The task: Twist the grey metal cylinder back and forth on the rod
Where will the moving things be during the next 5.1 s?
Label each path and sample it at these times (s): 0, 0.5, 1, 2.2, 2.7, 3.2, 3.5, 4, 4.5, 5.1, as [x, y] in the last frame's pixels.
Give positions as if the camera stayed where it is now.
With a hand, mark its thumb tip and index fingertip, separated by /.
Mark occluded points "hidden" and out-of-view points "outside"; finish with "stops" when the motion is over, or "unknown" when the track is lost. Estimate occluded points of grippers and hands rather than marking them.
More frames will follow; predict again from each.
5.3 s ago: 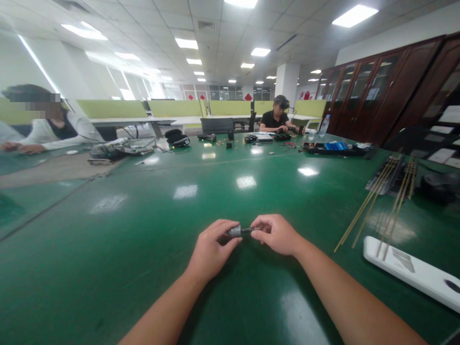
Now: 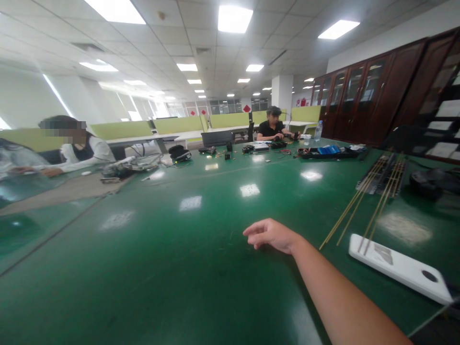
grey metal cylinder on a rod: hidden hidden [178, 249] [232, 239] stops

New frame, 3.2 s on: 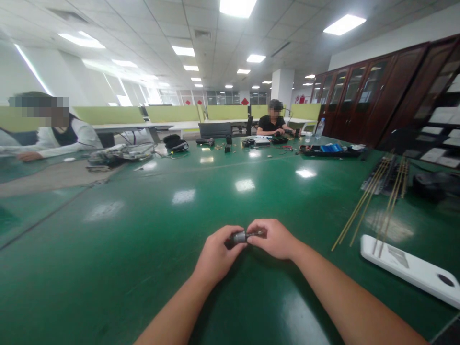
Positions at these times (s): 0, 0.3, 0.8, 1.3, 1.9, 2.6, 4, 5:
right hand: [249, 240]/[246, 238] [250, 243]/[246, 238] [251, 242]/[247, 239] [251, 242]/[248, 241] [251, 239]/[247, 238] [252, 238]/[249, 237] [255, 234]/[252, 232] [258, 232]/[255, 231]

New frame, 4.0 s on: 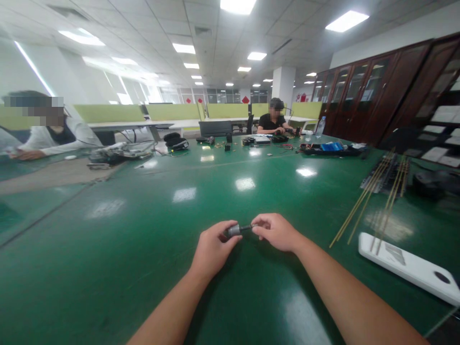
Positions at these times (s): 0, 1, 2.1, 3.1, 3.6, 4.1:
right hand: [254, 231]/[250, 229] [257, 229]/[253, 228] [259, 228]/[256, 227] [258, 212]/[262, 227] [257, 217]/[262, 228] [256, 229]/[257, 234]

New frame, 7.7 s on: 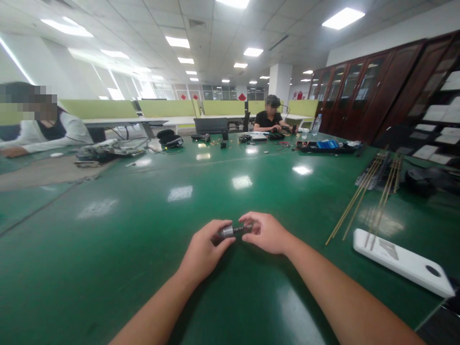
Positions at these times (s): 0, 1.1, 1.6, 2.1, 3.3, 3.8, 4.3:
right hand: [243, 239]/[239, 224] [241, 238]/[238, 236] [242, 238]/[241, 237] [243, 237]/[241, 235] [244, 234]/[242, 232] stops

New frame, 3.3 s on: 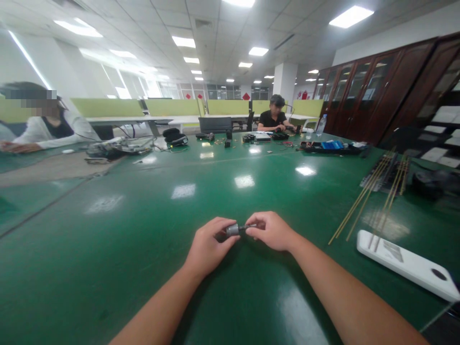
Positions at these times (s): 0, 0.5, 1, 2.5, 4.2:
right hand: [248, 232]/[245, 230] [248, 232]/[246, 229] [249, 231]/[247, 229] [253, 228]/[252, 226] [254, 212]/[258, 220]

